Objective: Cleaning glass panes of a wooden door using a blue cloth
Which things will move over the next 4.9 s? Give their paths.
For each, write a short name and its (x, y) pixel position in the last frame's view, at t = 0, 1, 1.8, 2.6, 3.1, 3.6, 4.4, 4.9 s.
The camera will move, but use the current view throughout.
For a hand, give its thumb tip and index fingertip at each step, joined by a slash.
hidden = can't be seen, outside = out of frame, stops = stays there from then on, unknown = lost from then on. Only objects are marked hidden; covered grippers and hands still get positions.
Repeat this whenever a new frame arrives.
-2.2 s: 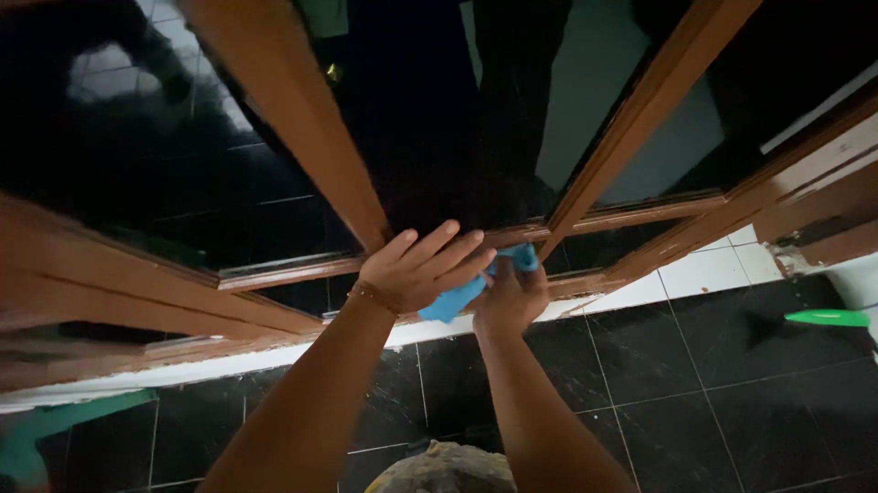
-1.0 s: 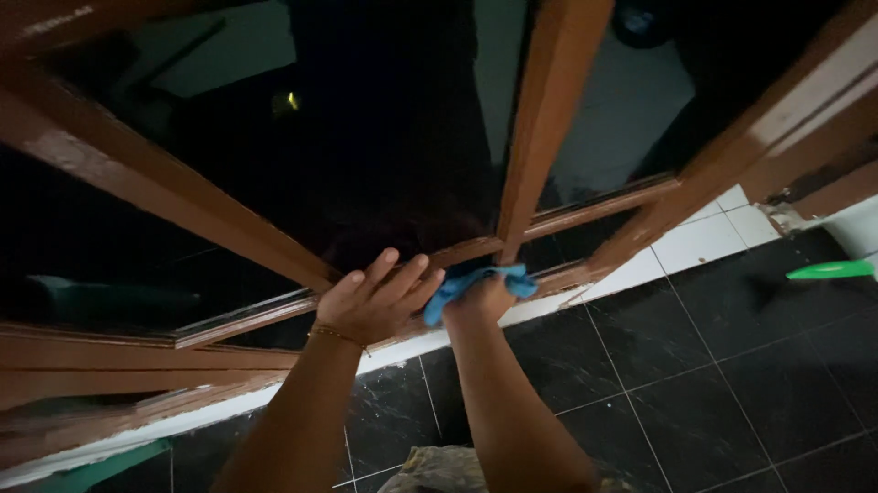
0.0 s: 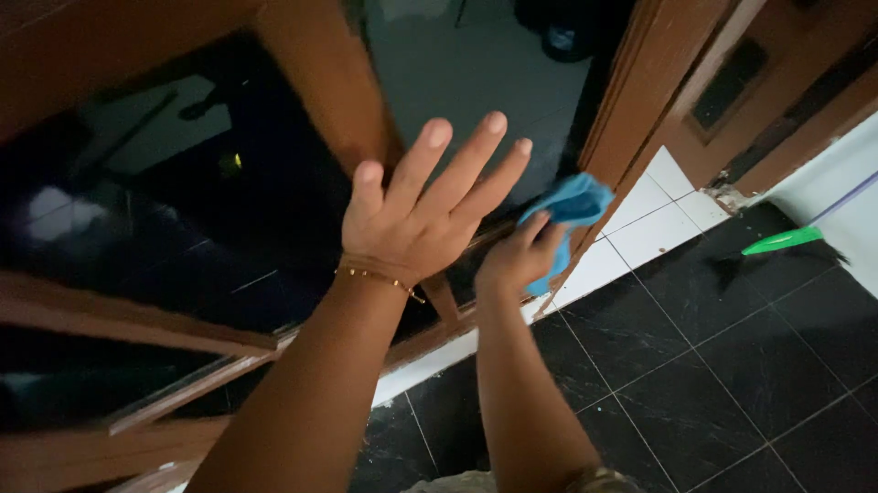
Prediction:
blue cloth: (562, 219) (678, 17) outside hidden hidden hidden hidden hidden
left hand: (504, 165)/(523, 143) (507, 178)/(535, 145) (416, 287)/(396, 192) unknown
right hand: (546, 218)/(534, 218) (643, 52)/outside outside unknown

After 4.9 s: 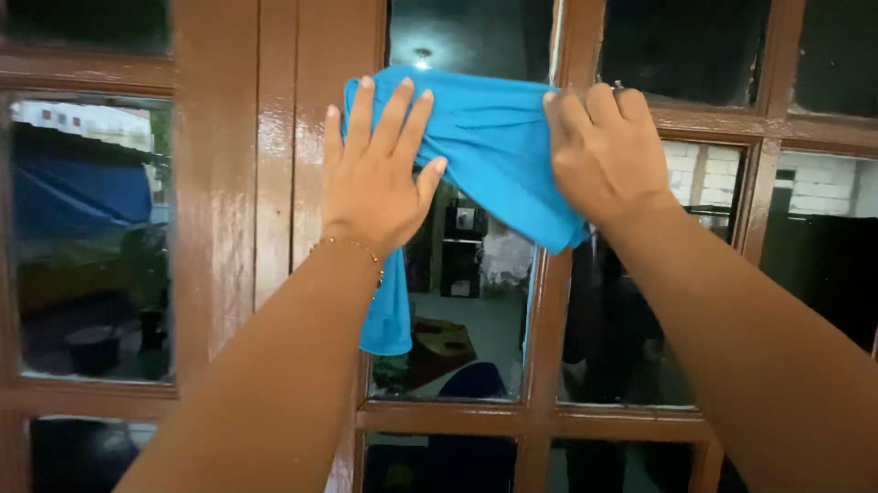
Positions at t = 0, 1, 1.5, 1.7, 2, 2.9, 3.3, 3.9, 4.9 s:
blue cloth: (453, 157) (507, 165) (492, 128) (494, 101) (493, 61) (453, 75) (453, 173) (521, 195) (531, 35)
left hand: (443, 158)/(427, 93) (534, 120)/(531, 71) (521, 56)/(516, 22) (520, 27)/outside outside outside (479, 145)/(479, 102) (547, 164)/(545, 101) outside
right hand: (563, 116)/(556, 91) (574, 112)/(575, 52) (524, 62)/outside (514, 25)/outside outside outside (502, 131)/(506, 85) (589, 150)/(583, 97) outside

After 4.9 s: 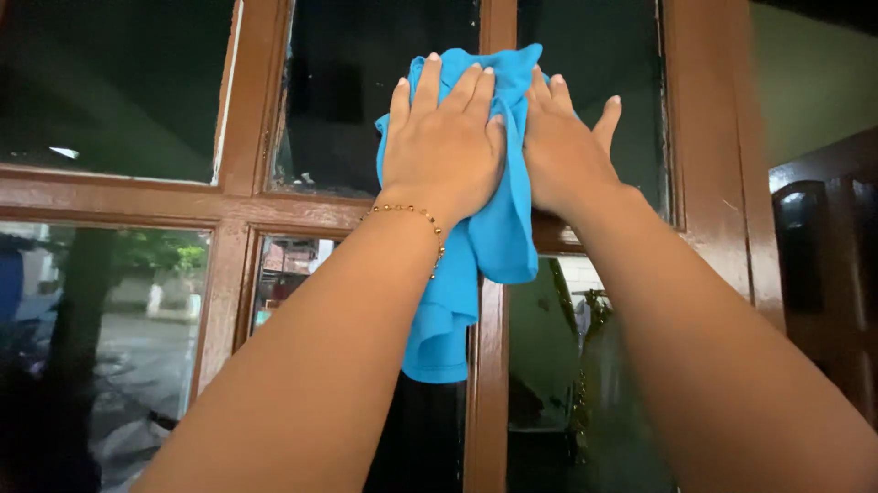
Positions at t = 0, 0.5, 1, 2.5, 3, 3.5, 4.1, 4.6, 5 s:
blue cloth: (466, 192) (477, 197) (469, 219) hidden hidden (665, 413) (500, 341) (479, 413) (518, 318)
left hand: (500, 118)/(489, 72) (522, 124)/(522, 77) (471, 102)/(432, 30) (527, 282)/(522, 220) (523, 283)/(499, 237) (572, 333)/(562, 295) (386, 323)/(423, 305) (465, 420)/(459, 374) (505, 330)/(519, 263)
right hand: (487, 125)/(504, 69) (509, 105)/(524, 67) (436, 189)/(486, 96) unknown

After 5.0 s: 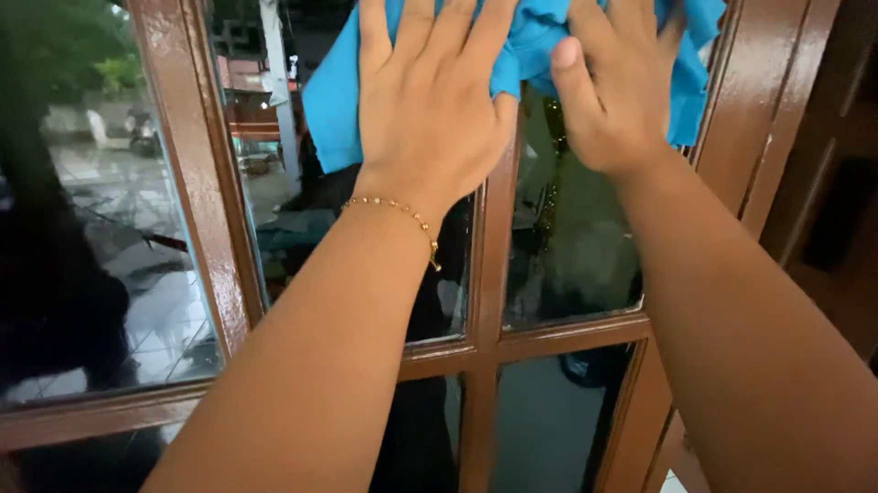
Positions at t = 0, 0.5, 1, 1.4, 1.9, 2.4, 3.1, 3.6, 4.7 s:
blue cloth: (510, 48) (466, 262) (448, 78) (443, 206) (438, 105) (416, 75) (420, 149) (409, 144) (427, 211)
left hand: (495, 68)/outside (452, 282)/(450, 219) (448, 95)/(423, 6) (433, 234)/(410, 163) (364, 156)/(369, 37) (363, 129)/outside (390, 194)/(397, 88) (409, 146)/(386, 69) (425, 210)/(390, 143)
right hand: (568, 55)/outside (474, 290)/(482, 205) (462, 94)/outside (430, 241)/(450, 147) (533, 79)/(554, 76) (528, 40)/(539, 9) (431, 154)/(406, 117) (424, 174)/(413, 96) (441, 207)/(453, 162)

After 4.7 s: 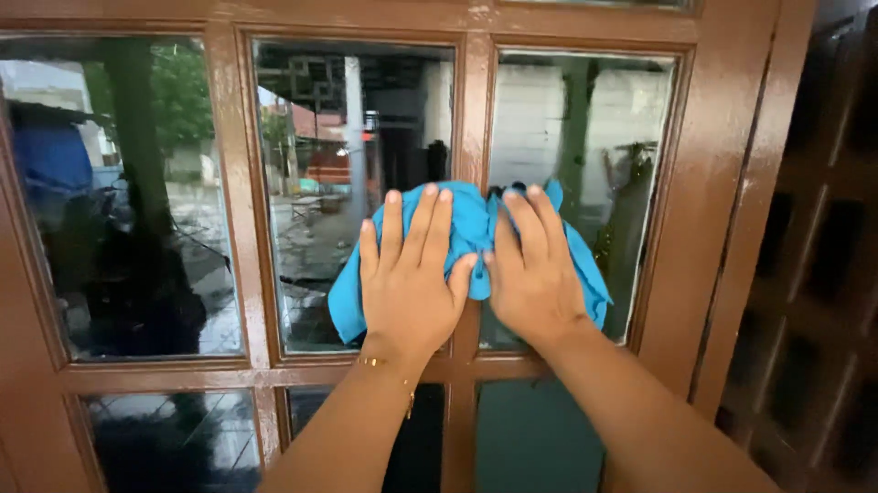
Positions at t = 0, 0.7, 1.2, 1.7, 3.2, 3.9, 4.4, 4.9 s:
blue cloth: (473, 253) (466, 295) (458, 347) (494, 180) (520, 140) (561, 97) (526, 313) (568, 188)
left hand: (472, 252)/(446, 196) (462, 292)/(441, 240) (459, 343)/(448, 294) (487, 184)/(475, 116) (497, 164)/(492, 80) (550, 115)/(540, 29) (527, 329)/(520, 266) (555, 202)/(541, 123)
right hand: (486, 250)/(498, 213) (486, 280)/(498, 254) (486, 339)/(488, 313) (539, 173)/(546, 126) (542, 142)/(588, 65) (586, 79)/outside (567, 313)/(565, 290) (618, 211)/(647, 139)

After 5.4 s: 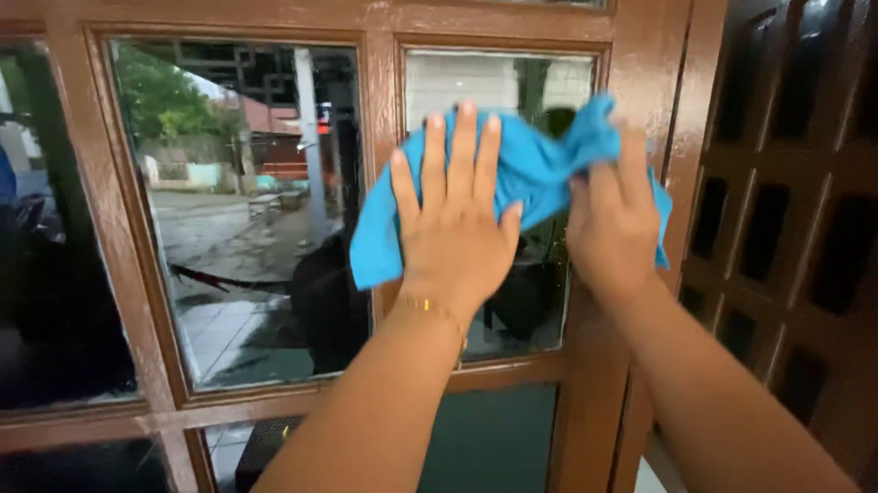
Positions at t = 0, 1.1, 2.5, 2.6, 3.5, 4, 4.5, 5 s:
blue cloth: (514, 185) (515, 229) (485, 248) (482, 189) (236, 76) (150, 84) (144, 105) (186, 142)
left hand: (520, 203)/(493, 118) (512, 254)/(509, 168) (487, 271)/(469, 187) (483, 214)/(458, 123) (228, 115)/(172, 3) (132, 103)/(68, 15) (107, 116)/(60, 38) (153, 146)/(80, 69)
right hand: (586, 173)/(591, 145) (558, 251)/(580, 184) (517, 248)/(554, 179) (516, 191)/(554, 116) (248, 84)/outside (141, 90)/outside (121, 115)/(124, 8) (181, 137)/(169, 48)

